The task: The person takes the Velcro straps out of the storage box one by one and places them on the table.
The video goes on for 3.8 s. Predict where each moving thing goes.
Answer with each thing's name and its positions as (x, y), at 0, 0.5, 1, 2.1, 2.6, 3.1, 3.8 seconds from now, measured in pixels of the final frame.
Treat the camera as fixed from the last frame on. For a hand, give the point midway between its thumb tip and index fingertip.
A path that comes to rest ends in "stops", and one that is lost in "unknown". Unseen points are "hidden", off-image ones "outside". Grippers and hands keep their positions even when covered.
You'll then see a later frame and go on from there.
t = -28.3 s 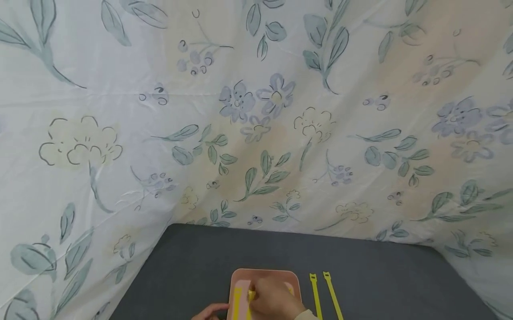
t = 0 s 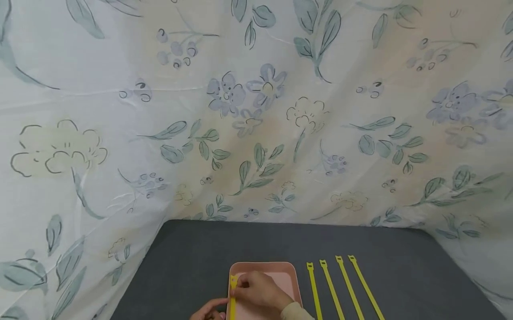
yellow Velcro strap: (232, 302) (233, 303) (233, 299) (254, 280) (276, 269) (301, 256) (340, 249)
right hand: (236, 296) (235, 295) (237, 290) (250, 255) (271, 241) (298, 229) (338, 223)

